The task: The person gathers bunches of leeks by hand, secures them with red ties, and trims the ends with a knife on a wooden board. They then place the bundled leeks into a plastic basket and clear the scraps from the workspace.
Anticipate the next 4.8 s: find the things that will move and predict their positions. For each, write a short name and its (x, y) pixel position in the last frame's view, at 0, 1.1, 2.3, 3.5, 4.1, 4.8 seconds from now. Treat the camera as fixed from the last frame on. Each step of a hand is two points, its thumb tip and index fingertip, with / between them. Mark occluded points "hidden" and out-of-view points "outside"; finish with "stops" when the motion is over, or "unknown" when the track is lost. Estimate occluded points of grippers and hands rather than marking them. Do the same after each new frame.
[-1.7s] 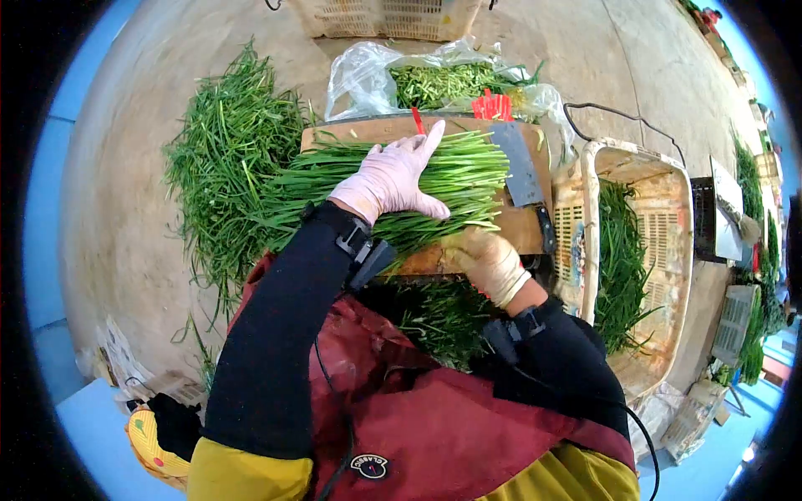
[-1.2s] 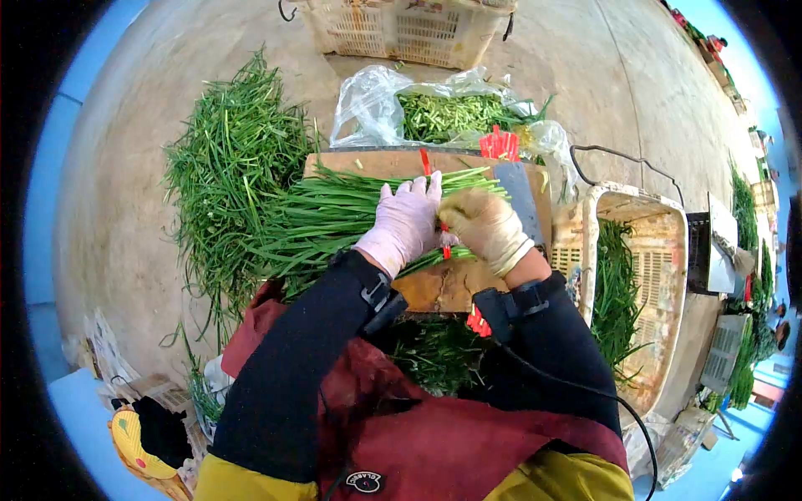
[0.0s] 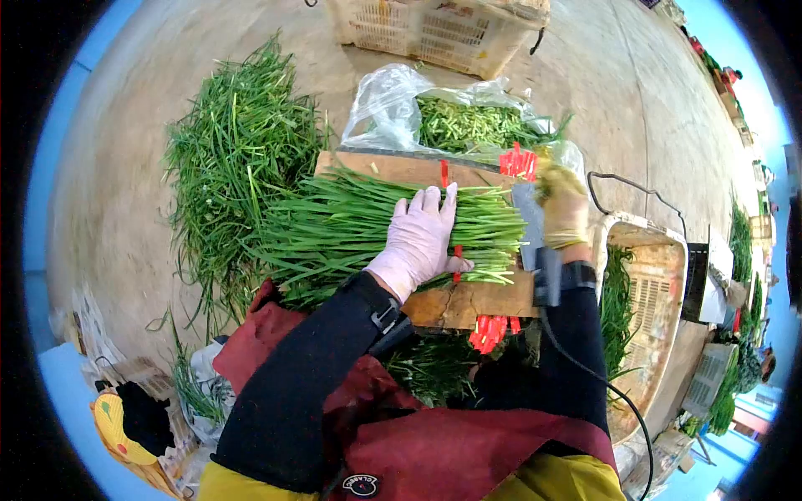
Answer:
large bunch of leeks: (391, 233) (376, 243) (396, 243) (391, 261) (388, 263) (385, 253)
red tie strip: (457, 253) (455, 276) (460, 231) (450, 250) (452, 254) (455, 238)
left hand: (465, 265)/(450, 180) (462, 264)/(446, 189) (441, 279)/(458, 217) (453, 292)/(459, 211) (449, 292)/(459, 211) (453, 269)/(457, 211)
right hand: (542, 174)/(538, 167) (458, 204)/(453, 186) (463, 268)/(464, 257) (464, 292)/(467, 284) (453, 327)/(447, 314) (459, 261)/(461, 252)

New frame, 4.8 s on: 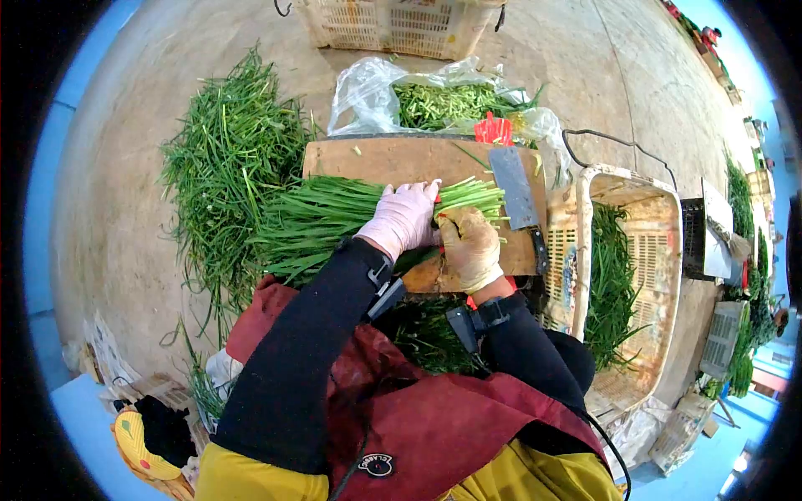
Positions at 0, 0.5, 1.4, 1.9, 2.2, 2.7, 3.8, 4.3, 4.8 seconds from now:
large bunch of leeks: (373, 223) (372, 227) (370, 225) (373, 228) (377, 220) (379, 195) (373, 207) (351, 222) (367, 232)
red tie strip: (437, 202) (440, 217) (440, 228) (444, 230) (442, 230) (433, 207) (433, 149) stops
left hand: (438, 230)/(436, 177) (447, 244)/(436, 181) (438, 243)/(437, 185) (440, 231)/(441, 218) (439, 217)/(440, 214) (433, 186)/(435, 181) (435, 224)/(436, 173) (448, 255)/(466, 217) (456, 259)/(466, 204)
right hand: (440, 219)/(441, 210) (460, 211)/(456, 192) (439, 224)/(440, 213) (448, 219)/(444, 212) (450, 211)/(445, 204) (437, 197)/(438, 188) (480, 192)/(462, 166) (474, 187)/(460, 172) (474, 193)/(460, 171)

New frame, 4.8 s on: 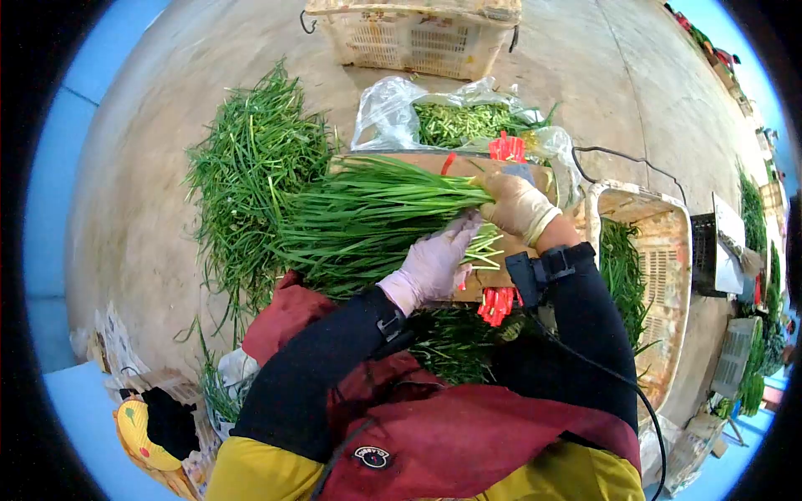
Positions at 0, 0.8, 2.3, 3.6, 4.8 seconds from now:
large bunch of leeks: (386, 238) (412, 219) (414, 222) (395, 212) (388, 222)
red tie strip: (449, 164) (449, 164) (449, 164) (464, 181) (449, 167)
small bunch of leeks: (414, 192) (542, 118) (621, 191) stops
left hand: (467, 267)/(478, 216) (471, 257)/(466, 202) (470, 267)/(476, 211) (444, 240)/(444, 171) (443, 249)/(438, 172)
right hand: (485, 205)/(473, 185) (629, 183)/(631, 146) (600, 230)/(605, 222) (450, 222)/(448, 217) (482, 216)/(480, 204)

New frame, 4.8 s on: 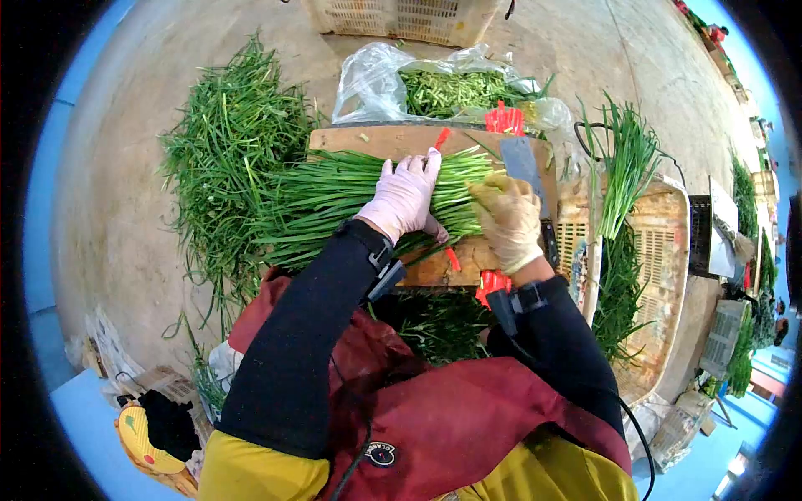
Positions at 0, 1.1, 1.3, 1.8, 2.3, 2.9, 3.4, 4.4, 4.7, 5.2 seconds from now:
red tie strip: (442, 140) (435, 199) (423, 139) (431, 208) (435, 200) (435, 206) (435, 204) (438, 199) (441, 195) (439, 216)
left hand: (438, 232)/(432, 147) (437, 229)/(432, 156) (439, 221)/(430, 154) (444, 227)/(425, 159) (440, 224)/(441, 160) (433, 232)/(440, 155) (430, 238)/(444, 160) (437, 217)/(440, 171) (417, 208)/(430, 150) (425, 225)/(422, 165)
right hand: (483, 197)/(480, 183) (438, 203)/(437, 193) (439, 195)/(435, 188) (427, 155)/(431, 158) (447, 213)/(445, 201) (434, 224)/(438, 218) (435, 220)/(435, 220) (431, 201)/(440, 197) (428, 199)/(431, 197) (428, 223)/(431, 214)

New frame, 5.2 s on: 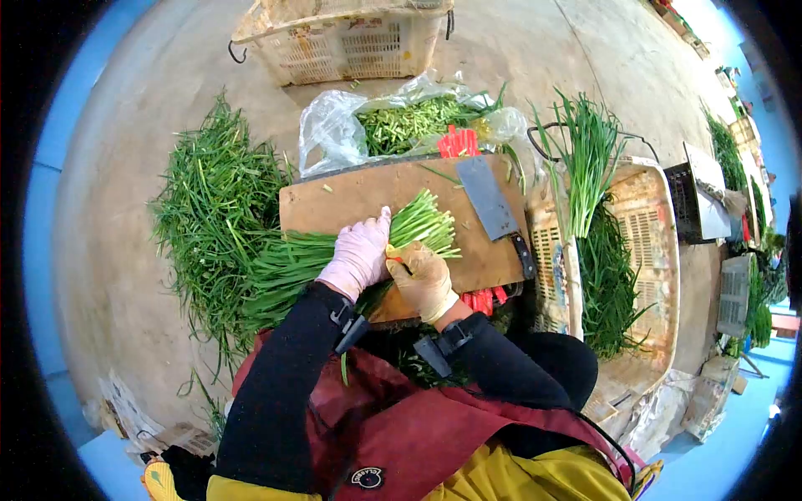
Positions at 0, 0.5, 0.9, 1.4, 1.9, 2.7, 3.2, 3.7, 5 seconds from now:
large bunch of leeks: (347, 258) (343, 246) (342, 257) (341, 257) (340, 261) (326, 266) stops
cleaver with black handle: (491, 208) (489, 207) (488, 209) (461, 235) (475, 213) (470, 237) (427, 261) stops
red tie strip: (392, 256) (386, 240) (388, 248) (388, 248) (384, 253) (380, 253) (380, 255) (381, 256) (381, 262)
left hand: (394, 262)/(382, 205) (401, 254)/(377, 195) (404, 262)/(374, 190) (406, 270)/(371, 189) (403, 270)/(367, 193) (395, 272)/(359, 202) (395, 272)/(357, 202) (396, 271)/(356, 203) (394, 272)/(370, 207)
right hand: (391, 261)/(392, 252) (502, 238)/(515, 204) (504, 249)/(509, 232) (470, 253)/(475, 221) (469, 253)/(475, 225) (480, 265)/(482, 249) (409, 231)/(398, 222) (398, 212)/(380, 190) (514, 131)/(508, 134)

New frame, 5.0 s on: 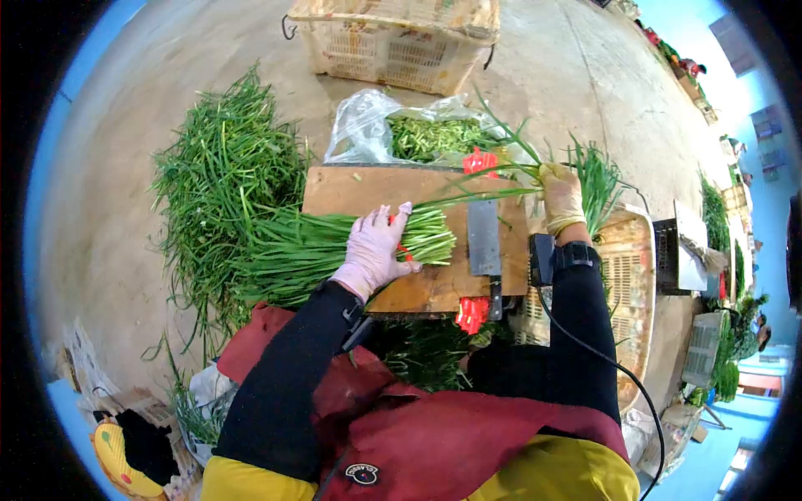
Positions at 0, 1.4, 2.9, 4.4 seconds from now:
red tie strip: (403, 252) (404, 250) (388, 179) (388, 179)
few loose leek stalks: (501, 188) (512, 231) hidden hidden
left hand: (414, 263)/(406, 200) (414, 266)/(401, 196) (395, 249)/(372, 181) (400, 243)/(374, 191)
right hand: (540, 162)/(534, 164) (528, 267)/(517, 259) (447, 192)/(441, 184) (433, 180)/(434, 187)

